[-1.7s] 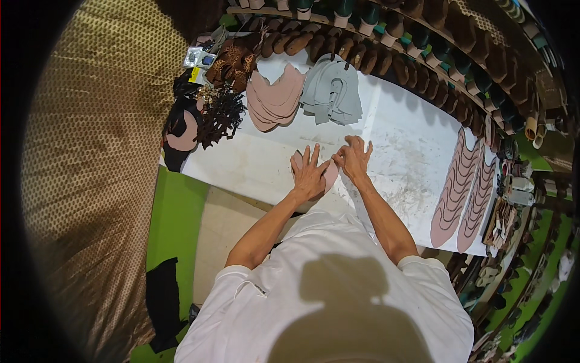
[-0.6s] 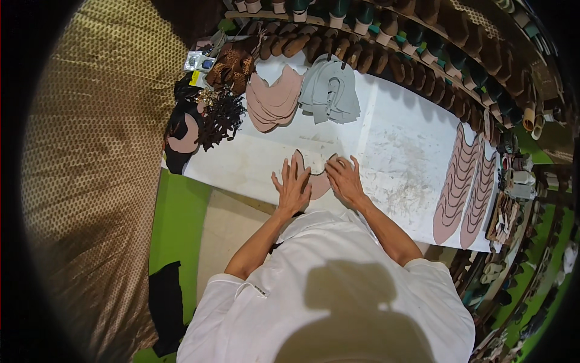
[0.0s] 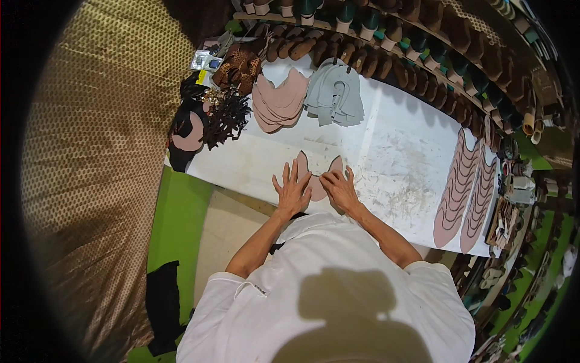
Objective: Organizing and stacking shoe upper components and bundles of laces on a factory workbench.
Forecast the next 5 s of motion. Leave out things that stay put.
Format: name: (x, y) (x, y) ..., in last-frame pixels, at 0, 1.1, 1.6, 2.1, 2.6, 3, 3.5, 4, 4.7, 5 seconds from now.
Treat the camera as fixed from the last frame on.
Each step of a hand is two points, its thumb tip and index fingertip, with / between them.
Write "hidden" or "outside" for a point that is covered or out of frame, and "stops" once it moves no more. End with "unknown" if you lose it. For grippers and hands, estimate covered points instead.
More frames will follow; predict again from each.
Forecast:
pink shoe upper with dark trim: (316, 189) (312, 188) (313, 188) (328, 187) (381, 228) (402, 237) (432, 177) (437, 145) (439, 139) (436, 139)
left hand: (311, 189)/(310, 173) (300, 175)/(295, 154) (294, 170)/(289, 169) (298, 177)/(292, 175) (351, 215)/(347, 210) (380, 218)/(379, 213) (409, 156)/(408, 153) (415, 127)/(412, 124) (425, 147)/(422, 129) (423, 146)/(419, 128)
right hand: (329, 187)/(322, 177) (323, 178)/(324, 165) (332, 176)/(334, 168) (347, 173)/(349, 170) (403, 220)/(404, 217) (425, 225)/(427, 223) (448, 167)/(450, 165) (449, 136)/(451, 135) (431, 146)/(439, 137) (428, 147)/(439, 136)

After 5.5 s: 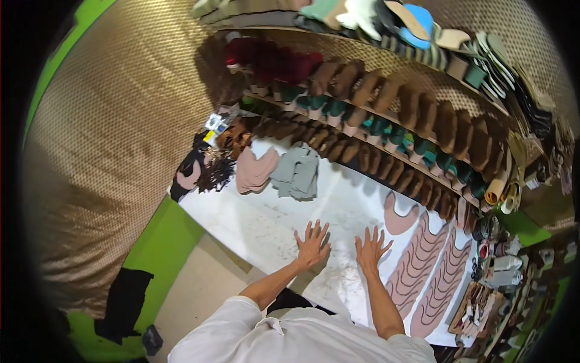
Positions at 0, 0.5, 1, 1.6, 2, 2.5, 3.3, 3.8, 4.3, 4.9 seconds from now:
plain pink shoe upper: hidden hidden hidden (248, 163) (236, 155) (234, 152) (205, 201) stops
thin dark trim strip: hidden hidden hidden hidden hidden hidden hidden (219, 162) (202, 144) (218, 196)
left hand: (330, 246)/(327, 224) (246, 256)/(238, 237) (247, 225)/(247, 205) (257, 206)/(261, 189) (258, 205)/(261, 190) (241, 210)/(247, 193) (208, 197)/(211, 191) (199, 191)/(201, 185) (218, 154)/(226, 148) (216, 201)/(221, 202)
right hand: (357, 239)/(367, 229) (276, 250)/(281, 242) (265, 202)/(265, 198) (268, 180)/(266, 178) (268, 139)/(264, 137) (277, 182)/(275, 174) (242, 195)/(245, 194) (232, 163)/(238, 164) (211, 142)/(218, 142) (247, 203)/(251, 203)

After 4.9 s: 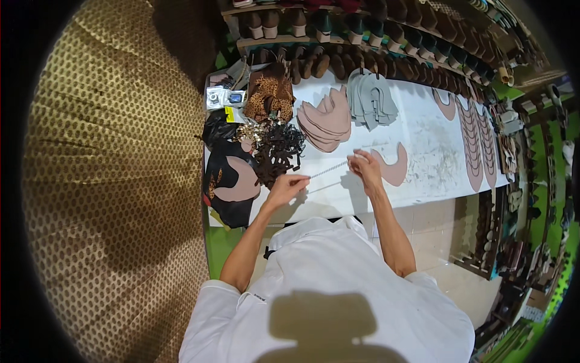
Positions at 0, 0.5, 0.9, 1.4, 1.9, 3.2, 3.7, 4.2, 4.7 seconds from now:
thin dark trim strip: (329, 170) (322, 200) stops
thin dark trim strip: hidden hidden hidden hidden hidden (278, 117) (316, 123) (328, 190) (325, 188)
left hand: (307, 182)/(308, 180) (301, 209)/(302, 203) (299, 209)/(298, 205) (289, 201)/(289, 198) (273, 152)/(271, 146) (278, 129)/(265, 110) (306, 138)/(309, 137) (313, 193)/(313, 189) (303, 197)/(302, 188)
right hand: (352, 157)/(352, 155) (344, 196)/(345, 195) (347, 195)/(348, 194) (312, 151)/(312, 144) (298, 143)/(294, 129) (286, 118)/(282, 113) (329, 109)/(327, 112) (345, 188)/(344, 188) (349, 191)/(348, 187)

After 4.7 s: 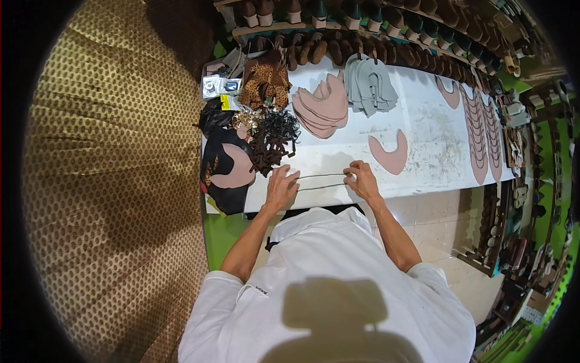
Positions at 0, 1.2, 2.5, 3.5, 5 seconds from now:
thin dark trim strip: (322, 175) (324, 176) (323, 189) stops
thin dark trim strip: hidden hidden hidden (272, 112) (317, 175)
left hand: (299, 184)/(298, 175) (290, 203)/(289, 196) (289, 196)/(289, 191) (274, 109)/(270, 108) (293, 178)/(293, 174)
right hand: (346, 179)/(346, 175) (359, 188)/(358, 185) (359, 185)/(358, 184) (351, 160)/(350, 155) (343, 171)/(344, 170)

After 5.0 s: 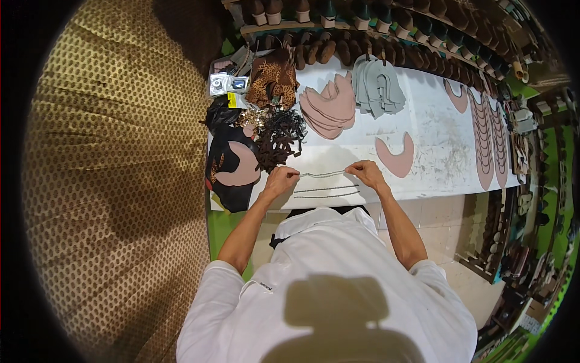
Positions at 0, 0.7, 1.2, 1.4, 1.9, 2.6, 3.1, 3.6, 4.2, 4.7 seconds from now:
thin dark trim strip: hidden hidden hidden hidden hidden hidden (303, 133) (278, 107) (300, 111) (325, 167)
left hand: (298, 178)/(298, 173) (296, 177)/(294, 174) (294, 182)/(292, 180) (294, 187)/(293, 185) (279, 188)/(277, 182) (281, 190)/(278, 186) (260, 169)/(258, 166) (277, 111)/(270, 96) (284, 115)/(286, 112) (300, 173)/(303, 168)
right hand: (348, 171)/(349, 170) (357, 173)/(358, 171) (359, 177)/(359, 175) (360, 181)/(360, 179) (359, 181)/(362, 178) (326, 142)/(325, 137) (308, 133)/(309, 130) (285, 103)/(284, 104) (317, 109)/(318, 111) (350, 165)/(350, 167)

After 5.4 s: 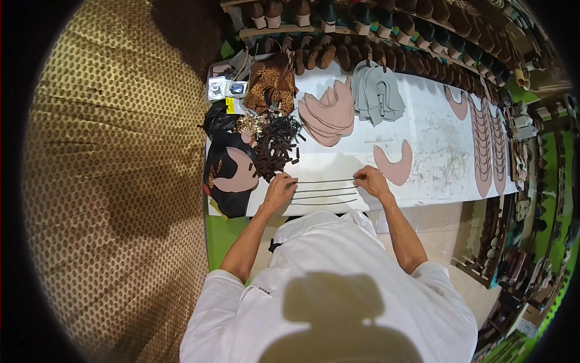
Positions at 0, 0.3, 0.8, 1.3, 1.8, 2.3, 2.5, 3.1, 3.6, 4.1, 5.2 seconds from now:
thin dark trim strip: hidden hidden hidden hidden (286, 128) (274, 114) (263, 112) (311, 113) (327, 173) (326, 177) (325, 180)
left hand: (297, 187)/(296, 182) (295, 186)/(293, 184) (293, 189)/(293, 187) (290, 184)/(290, 181) (267, 189)/(266, 184) (258, 168)/(257, 164) (254, 130)/(247, 118) (292, 128)/(295, 122) (300, 179)/(300, 177) (297, 181)/(298, 179) (291, 184)/(291, 183)
right hand: (355, 182)/(356, 177) (359, 180)/(359, 178) (358, 184)/(359, 182) (343, 157)/(344, 156) (286, 128)/(291, 123) (275, 110)/(278, 105) (269, 102)/(271, 99) (330, 105)/(328, 100) (357, 172)/(356, 170) (356, 178)/(357, 175) (360, 179)/(360, 176)

